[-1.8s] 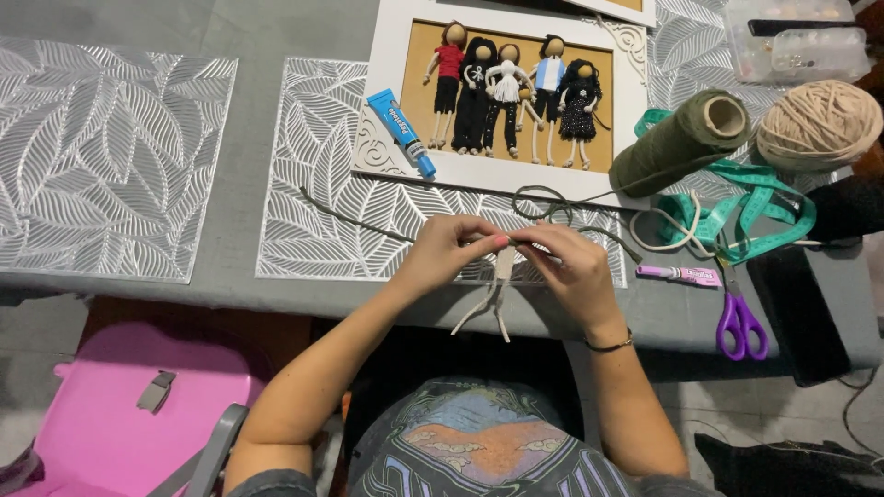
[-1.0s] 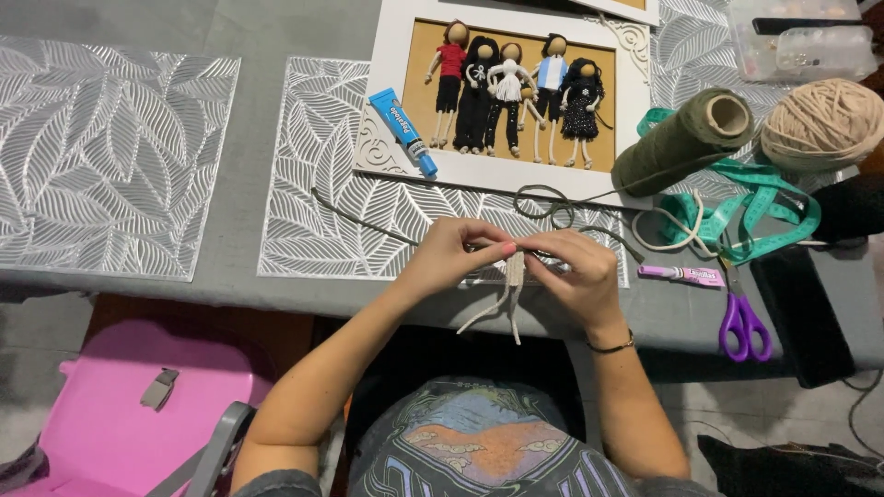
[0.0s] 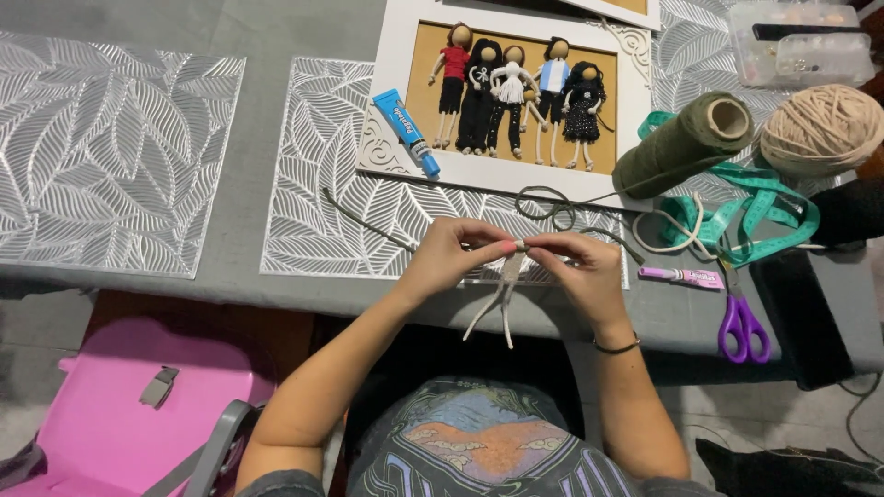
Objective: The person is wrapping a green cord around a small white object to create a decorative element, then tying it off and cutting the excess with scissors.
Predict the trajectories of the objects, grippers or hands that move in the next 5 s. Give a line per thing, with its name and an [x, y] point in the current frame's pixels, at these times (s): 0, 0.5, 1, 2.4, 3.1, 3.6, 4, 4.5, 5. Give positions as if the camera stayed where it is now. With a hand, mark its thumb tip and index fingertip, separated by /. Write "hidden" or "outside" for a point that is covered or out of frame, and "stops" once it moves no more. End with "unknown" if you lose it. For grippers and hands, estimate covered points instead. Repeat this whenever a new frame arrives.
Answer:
small cream cord doll body: [511, 271] [509, 263] [508, 265] [516, 265] [507, 267] [502, 258] [517, 268] [529, 268] [532, 264]
length of dark green cord: [521, 246] [517, 239] [520, 243] [520, 243] [519, 243] [514, 232] [523, 235] [529, 237] [535, 233]
right hand: [527, 248]/[527, 241] [531, 240]/[532, 237] [522, 245]/[519, 237] [524, 248]/[523, 239] [527, 243]/[524, 239] [563, 265]/[560, 256] [515, 256]/[526, 246] [524, 245]/[539, 236] [532, 240]/[549, 231]

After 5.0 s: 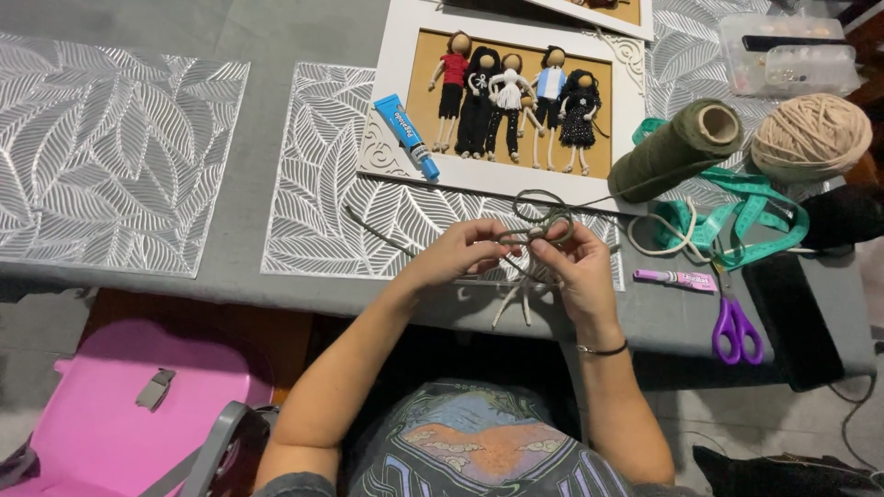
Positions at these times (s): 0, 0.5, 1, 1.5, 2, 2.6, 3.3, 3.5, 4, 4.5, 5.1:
small cream cord doll body: [530, 265] [535, 261] [532, 261] [529, 266] [529, 266] [522, 267] [507, 263] [504, 263] [501, 262] [495, 260] [498, 252]
length of dark green cord: [533, 235] [531, 226] [526, 228] [523, 235] [521, 234] [522, 237] [518, 242] [517, 242] [515, 242] [516, 242] [502, 231]
left hand: [504, 251]/[508, 249] [497, 252]/[480, 215] [502, 248]/[498, 216] [513, 244]/[519, 232] [514, 246]/[510, 240] [521, 244]/[513, 234] [508, 247]/[502, 241] [508, 247]/[501, 242] [503, 244]/[495, 237] [503, 251]/[495, 248] [487, 239]/[476, 226]
right hand: [531, 241]/[547, 233] [532, 235]/[550, 228] [528, 233]/[546, 228] [524, 240]/[541, 234] [519, 242]/[536, 235] [520, 245]/[532, 236] [528, 244]/[547, 230] [526, 244]/[530, 236] [542, 241]/[543, 253] [666, 234]/[674, 234] [524, 249]/[526, 236]

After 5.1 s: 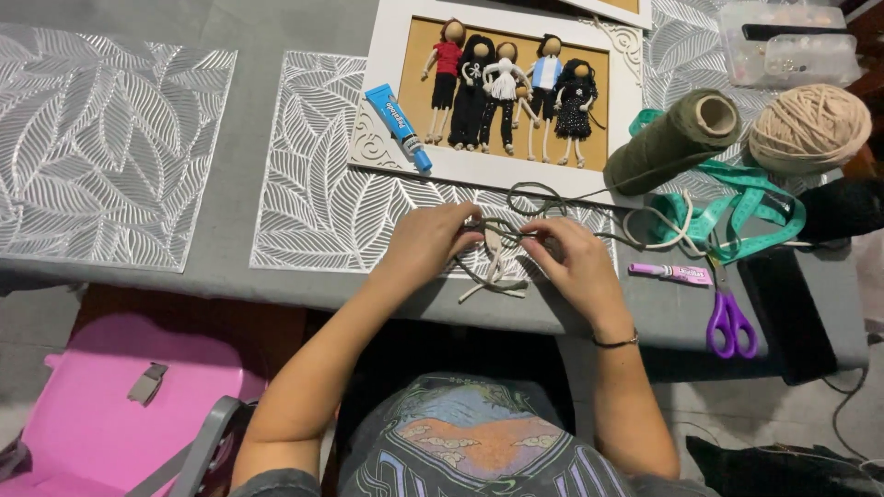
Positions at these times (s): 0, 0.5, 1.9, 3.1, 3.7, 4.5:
length of dark green cord: [497, 228] [487, 227] [496, 230] [473, 220] stops
left hand: [482, 235]/[471, 222] [453, 220]/[449, 214] [488, 235]/[487, 226] [443, 211]/[440, 213] [453, 228]/[453, 210] [467, 211]/[467, 210]
right hand: [520, 246]/[521, 232] [528, 242]/[529, 229] [504, 247]/[507, 228] [479, 233]/[476, 217] [488, 233]/[489, 203] [496, 223]/[485, 215]

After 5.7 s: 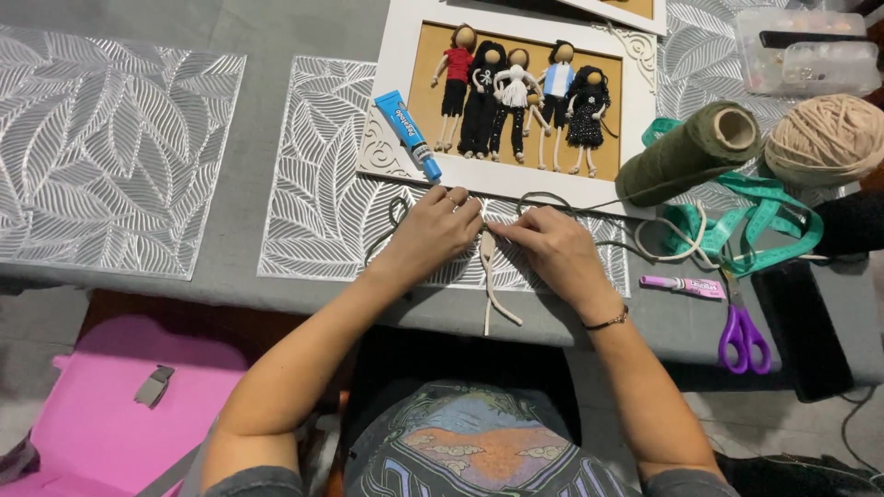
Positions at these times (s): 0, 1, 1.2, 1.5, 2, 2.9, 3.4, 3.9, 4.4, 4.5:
left hand: [475, 216]/[472, 217] [478, 224]/[471, 219] [477, 220]/[469, 219] [471, 218]/[464, 218] [475, 222]/[475, 223] [480, 235]/[485, 220] [484, 233]/[488, 224] [471, 228]/[475, 212] [465, 219]/[462, 213] [465, 219]/[463, 213]
right hand: [519, 232]/[499, 229] [495, 236]/[493, 221] [491, 236]/[489, 224] [489, 236]/[486, 223] [504, 235]/[497, 225] [502, 238]/[499, 221] [501, 235]/[501, 220] [501, 233]/[497, 217] [494, 235]/[489, 228] [494, 235]/[488, 227]

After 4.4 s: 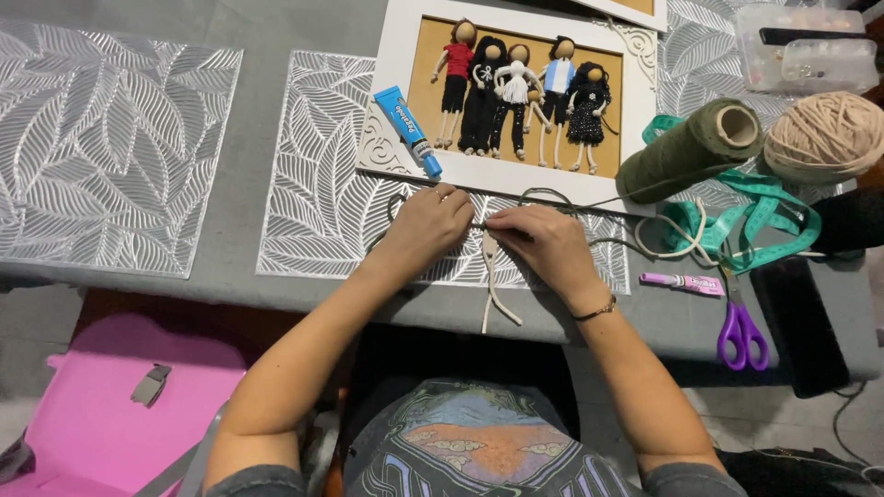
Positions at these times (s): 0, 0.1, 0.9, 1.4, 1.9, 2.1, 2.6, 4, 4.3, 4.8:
small cream cord doll body: [489, 247] [489, 247] [501, 251] [506, 252] [505, 250] [506, 250] [514, 245] [521, 253] [514, 252] [506, 226]
length of dark green cord: [483, 225] [483, 227] [513, 221] [517, 222] [518, 221] [519, 221] [521, 220] [522, 232] [524, 226] [503, 216]
left hand: [465, 218]/[462, 212] [465, 218]/[463, 212] [516, 229]/[513, 219] [521, 228]/[519, 217] [523, 226]/[523, 218] [519, 224]/[522, 215] [516, 224]/[525, 204] [489, 202]/[519, 225] [518, 227]/[522, 219] [505, 202]/[510, 194]
right hand: [495, 235]/[490, 227] [494, 234]/[489, 226] [519, 229]/[517, 227] [521, 231]/[523, 229] [528, 231]/[528, 233] [529, 228]/[531, 228] [531, 229]/[537, 219] [530, 233]/[535, 221] [527, 235]/[542, 224] [481, 289]/[469, 295]

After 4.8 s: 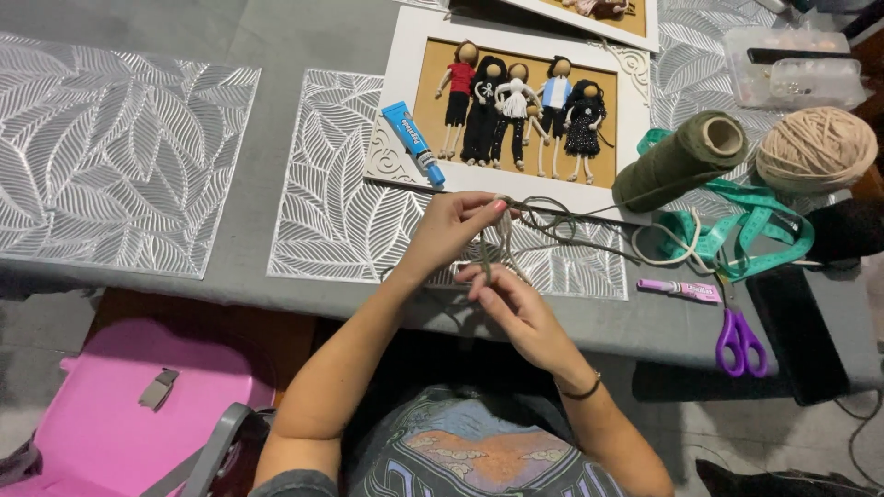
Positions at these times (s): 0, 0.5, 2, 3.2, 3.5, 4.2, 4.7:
small cream cord doll body: [504, 231] [509, 253] [511, 255] [532, 264] [533, 262] [535, 263] [527, 266]
length of dark green cord: [501, 221] [519, 235] [522, 233] [536, 239] [537, 239] [530, 239] [520, 242]
left hand: [503, 208]/[508, 201] [516, 225]/[517, 224] [523, 247]/[521, 233] [525, 253]/[521, 235] [519, 236]/[511, 224] [506, 230]/[508, 249] [514, 267]/[494, 197]
right hand: [480, 290]/[469, 296] [522, 244]/[524, 237] [529, 254]/[525, 248] [527, 249]/[531, 234] [531, 242]/[528, 230] [532, 243]/[531, 235] [521, 247]/[521, 239]

